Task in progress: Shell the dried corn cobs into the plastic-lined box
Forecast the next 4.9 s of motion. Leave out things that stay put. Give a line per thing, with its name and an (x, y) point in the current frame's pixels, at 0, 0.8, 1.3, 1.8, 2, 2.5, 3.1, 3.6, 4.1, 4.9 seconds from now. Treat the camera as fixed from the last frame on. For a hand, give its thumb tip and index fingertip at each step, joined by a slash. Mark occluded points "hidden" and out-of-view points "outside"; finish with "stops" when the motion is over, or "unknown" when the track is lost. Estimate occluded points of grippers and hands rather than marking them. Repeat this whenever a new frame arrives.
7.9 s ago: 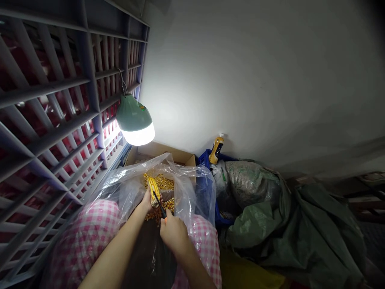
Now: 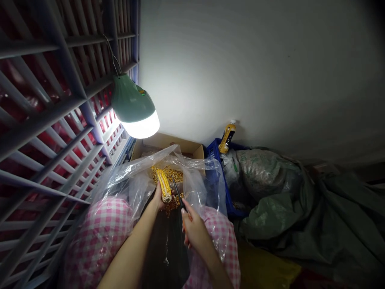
screwdriver with orange and black handle: (182, 204) (175, 213) (172, 210) (175, 214) (173, 213) (175, 205) (174, 212) (178, 204) (174, 216) (180, 208)
right hand: (184, 210)/(183, 199) (177, 226)/(177, 214) (172, 224)/(173, 211) (177, 223)/(178, 221) (175, 219)/(173, 220) (176, 210)/(175, 213) (176, 222)/(178, 211) (179, 210)/(180, 201) (178, 209)/(171, 218) (180, 202)/(179, 215)

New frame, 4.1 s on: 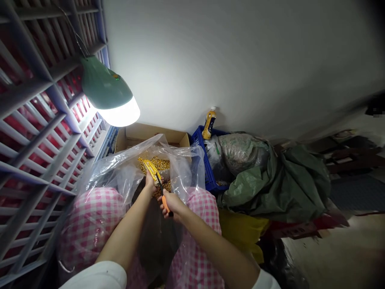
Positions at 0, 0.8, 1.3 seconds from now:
screwdriver with orange and black handle: (163, 197) (169, 189) (168, 187)
right hand: (166, 190)/(161, 199) (168, 184)/(168, 195) (168, 181)/(167, 192)

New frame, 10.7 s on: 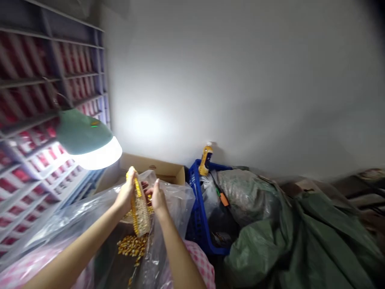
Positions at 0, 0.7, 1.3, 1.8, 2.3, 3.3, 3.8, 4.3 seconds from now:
dried corn cob: (139, 206) (139, 210) (139, 218) (141, 222) (143, 222) (165, 190) (162, 197) (163, 196)
left hand: (135, 171)/(144, 186) (139, 177)/(148, 188) (141, 183)/(149, 194) (145, 185)/(153, 193) (144, 185)/(157, 195) (155, 193)/(156, 210) (153, 198)/(148, 215) (155, 191)/(155, 208)
right hand: (158, 180)/(139, 195) (155, 181)/(142, 196) (153, 185)/(145, 197) (150, 185)/(144, 197) (160, 183)/(149, 199) (172, 178)/(164, 183) (171, 181)/(160, 187) (170, 179)/(163, 183)

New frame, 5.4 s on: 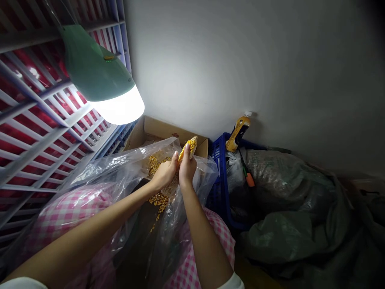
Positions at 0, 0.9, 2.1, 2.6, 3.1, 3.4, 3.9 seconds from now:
dried corn cob: (182, 160) (176, 161) (182, 169) (181, 162) (171, 165) (169, 162) (172, 161)
left hand: (177, 153)/(178, 171) (171, 150)/(177, 166) (178, 161)/(186, 181) (173, 164)/(180, 172) (162, 161)/(171, 173) (160, 162)/(158, 176) (162, 163)/(166, 178)
right hand: (189, 147)/(181, 150) (179, 148)/(176, 152) (199, 149)/(182, 155) (192, 151)/(178, 157) (187, 149)/(174, 158) (196, 152)/(178, 151) (193, 148)/(179, 148)

